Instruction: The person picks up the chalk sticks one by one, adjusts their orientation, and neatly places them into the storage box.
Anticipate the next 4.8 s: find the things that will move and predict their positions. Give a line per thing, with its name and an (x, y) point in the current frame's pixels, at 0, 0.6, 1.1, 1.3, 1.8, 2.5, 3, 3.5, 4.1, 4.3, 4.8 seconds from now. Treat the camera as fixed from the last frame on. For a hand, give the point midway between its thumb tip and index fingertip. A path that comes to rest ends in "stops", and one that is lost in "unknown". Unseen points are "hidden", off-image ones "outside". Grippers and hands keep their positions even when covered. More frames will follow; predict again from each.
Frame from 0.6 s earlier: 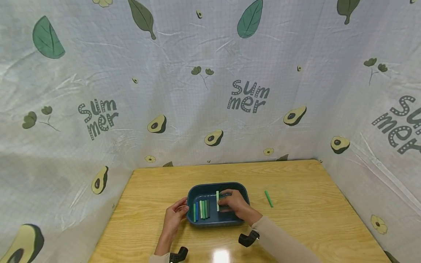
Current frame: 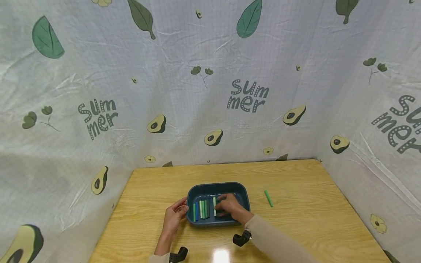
right hand: (213, 203) (215, 197) (233, 190) (241, 189) (258, 186) (268, 188) (270, 192) stops

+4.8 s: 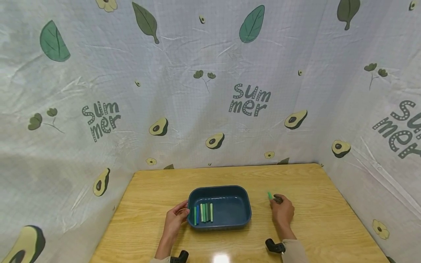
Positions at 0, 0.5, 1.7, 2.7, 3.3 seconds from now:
bright green chalk stick: (272, 199) (274, 196) (257, 192) (234, 195) (223, 200)
right hand: (270, 197) (272, 195) (257, 187) (233, 190) (221, 196)

